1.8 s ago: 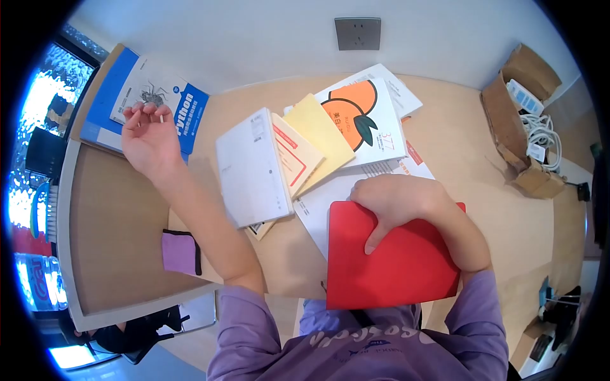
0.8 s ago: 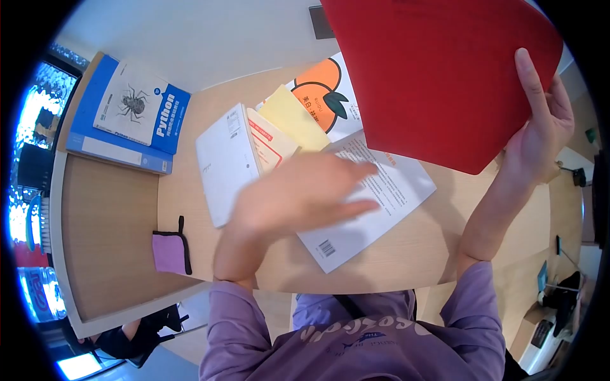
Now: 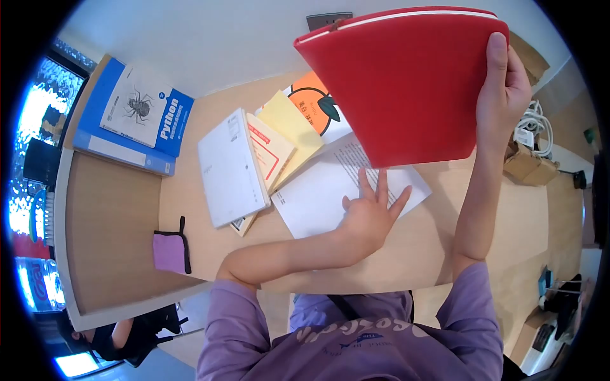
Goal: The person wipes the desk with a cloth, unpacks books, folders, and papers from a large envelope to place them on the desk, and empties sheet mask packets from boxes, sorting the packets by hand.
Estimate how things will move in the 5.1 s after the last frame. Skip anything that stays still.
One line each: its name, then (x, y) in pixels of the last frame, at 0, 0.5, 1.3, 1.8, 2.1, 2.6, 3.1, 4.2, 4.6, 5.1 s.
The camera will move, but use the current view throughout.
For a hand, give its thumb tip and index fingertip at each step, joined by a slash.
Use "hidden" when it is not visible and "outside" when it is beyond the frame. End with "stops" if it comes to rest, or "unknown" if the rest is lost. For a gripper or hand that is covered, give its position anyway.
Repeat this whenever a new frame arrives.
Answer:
red notebook with strap: (410, 86) (449, 85) (436, 77) (423, 77) (415, 77) (416, 80) (402, 86) (357, 83) (366, 107) (334, 105)
white book with blue illustration: (338, 192) (375, 162) (141, 98) (146, 110) (145, 111) (136, 115) stops
left hand: (373, 219)/(405, 186) (356, 192)/(384, 150) (137, 112)/(114, 115) (148, 129)/(132, 133) (147, 134)/(143, 139) (149, 129)/(138, 134) (198, 117)/(200, 113) (300, 124)/(294, 97) (300, 118)/(292, 103) (247, 93)/(248, 64)
right hand: (497, 40)/(483, 33) (503, 41)/(501, 39) (476, 32)/(484, 35) (466, 34)/(473, 31) (455, 36)/(464, 29) (462, 38)/(467, 30) (443, 47)/(451, 33) (410, 55)/(421, 53) (416, 62)/(426, 88) (514, 129)/(488, 111)

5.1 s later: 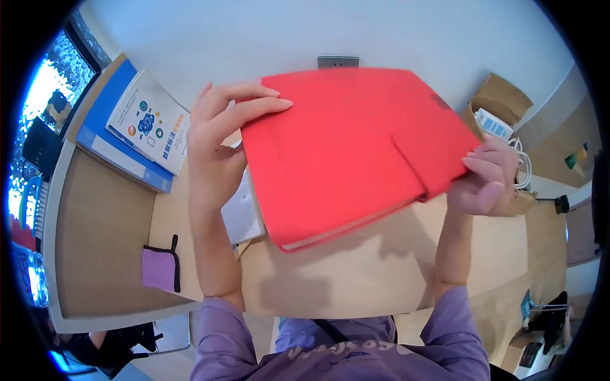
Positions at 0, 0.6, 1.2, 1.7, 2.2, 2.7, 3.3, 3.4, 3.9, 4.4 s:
red notebook with strap: (353, 152) (322, 134) (293, 69) (335, 83) (357, 84) (351, 115) (305, 140) (300, 134) (246, 126) (162, 109)
left hand: (275, 129)/(283, 104) (278, 134)/(287, 118) (254, 128)/(253, 100) (280, 147)/(286, 107) (250, 105)/(240, 77) (312, 137)/(291, 87) (338, 142)/(336, 126) (331, 137)/(334, 122) (226, 95)/(295, 83) (151, 115)/(171, 105)
right hand: (489, 174)/(470, 159) (403, 138)/(402, 133) (366, 120)/(367, 88) (393, 110)/(392, 92) (407, 104)/(405, 91) (425, 98)/(400, 92) (330, 221)/(298, 184) (326, 220)/(298, 191) (328, 191)/(312, 154) (331, 178)/(322, 139)

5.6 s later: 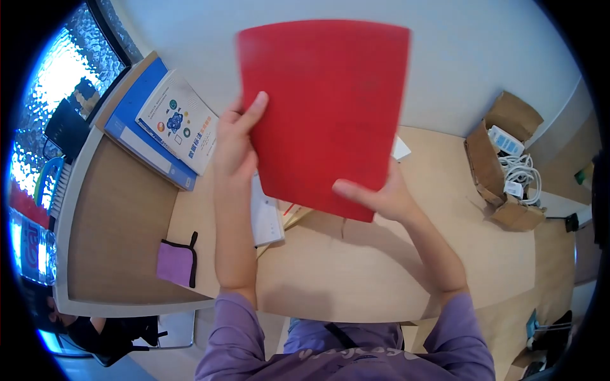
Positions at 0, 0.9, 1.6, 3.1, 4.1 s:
red notebook with strap: (324, 114) (314, 87) (185, 92) (182, 122) (193, 113)
left hand: (260, 93)/(260, 80) (333, 124)/(319, 106) (183, 115)/(172, 108) (182, 119)/(153, 132) (217, 112)/(209, 95)
right hand: (337, 190)/(348, 133) (341, 201)/(341, 139) (376, 159)/(378, 129) (363, 166)/(361, 138) (345, 200)/(328, 170)

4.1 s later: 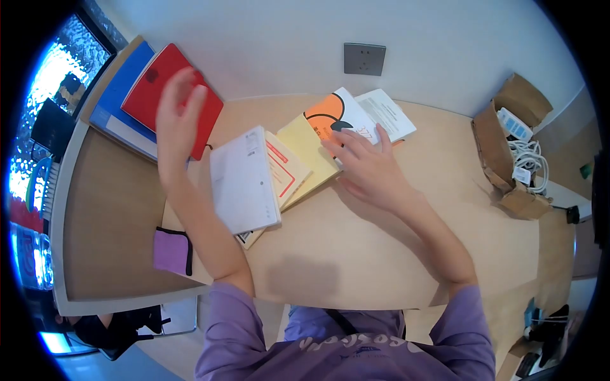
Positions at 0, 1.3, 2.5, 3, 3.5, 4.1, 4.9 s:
white notebook: (244, 181) (206, 136) (195, 93) (201, 99) stops
cream book with red lettering: (285, 171) (285, 171) (285, 171) (287, 183) (199, 184) (172, 193) (205, 97)
left hand: (203, 90)/(194, 73) (179, 127)/(166, 113) (238, 118)/(228, 96) (281, 212)/(261, 181) (193, 208)/(189, 204) (191, 203)/(168, 199) (213, 115)/(206, 113)
right hand: (346, 179)/(327, 147) (321, 196)/(308, 176) (324, 192)/(310, 174) (333, 187)/(317, 169) stops

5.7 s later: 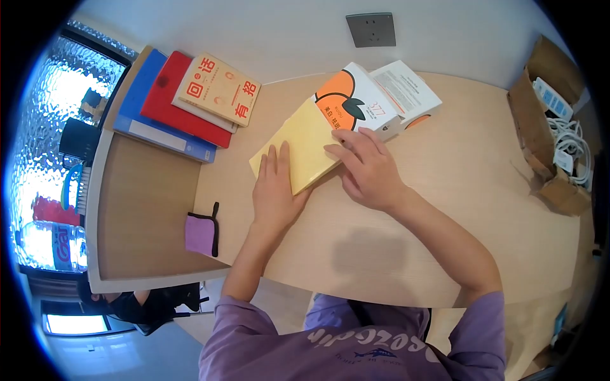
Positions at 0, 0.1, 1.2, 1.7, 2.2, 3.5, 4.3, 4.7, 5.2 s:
yellow book: (298, 148) (298, 150) (228, 96) (226, 99) (227, 91) stops
white sheet mask box with orange print: (351, 105) (351, 105) (351, 105) (351, 105) (351, 105) (336, 101) (315, 127) (240, 150) (289, 181)
stack of sheet mask packets: hidden hidden hidden hidden hidden hidden hidden (291, 123) (314, 167)
left hand: (308, 184)/(285, 144) (298, 189)/(283, 147) (231, 103)/(224, 99) (245, 130)/(245, 136) (240, 112)/(244, 132) (308, 115)/(288, 78) (286, 65)/(295, 57) (219, 90)/(268, 102) (276, 195)/(274, 173)
right hand: (349, 169)/(331, 148) (350, 166)/(331, 143) (342, 162)/(332, 149) (344, 162)/(331, 151) (346, 162)/(332, 153) (349, 170)/(346, 171) (351, 183)/(348, 137) (354, 187)/(344, 152) (386, 178)/(394, 136)

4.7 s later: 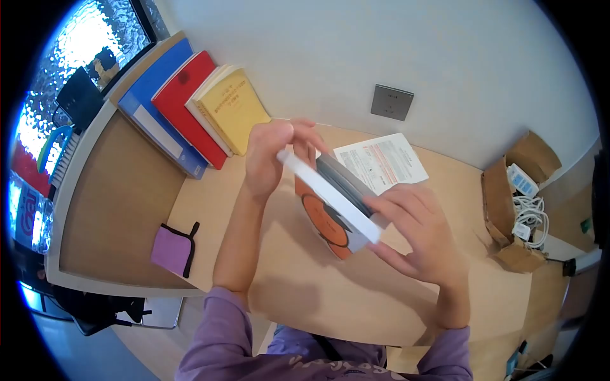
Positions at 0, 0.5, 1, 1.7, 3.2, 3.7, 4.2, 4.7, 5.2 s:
white sheet mask box with orange print: (332, 205) (348, 236) (338, 207) (321, 208) (405, 221) (457, 242) stops
white sheet mask box with orange print: (383, 165) (383, 165) (383, 165) (383, 165) (383, 165) (383, 165) (385, 174) (375, 166) (367, 152)
stack of sheet mask packets: (343, 183) (352, 223) hidden hidden (343, 223) stops
left hand: (287, 127)/(318, 153) (314, 241)/(311, 220) (324, 165)/(307, 149) (299, 159)/(288, 164) (372, 222)/(378, 212) (363, 206)/(361, 151) (368, 208)/(376, 146) (358, 216)/(387, 147) (336, 207)/(299, 77)
right hand: (372, 243)/(376, 216) (394, 239)/(411, 210) (379, 270)/(383, 232) (355, 244)/(358, 214) (471, 178)/(477, 170) (437, 184)/(438, 178) (432, 167)/(437, 156) (439, 150)/(418, 152) (442, 154)/(418, 150)

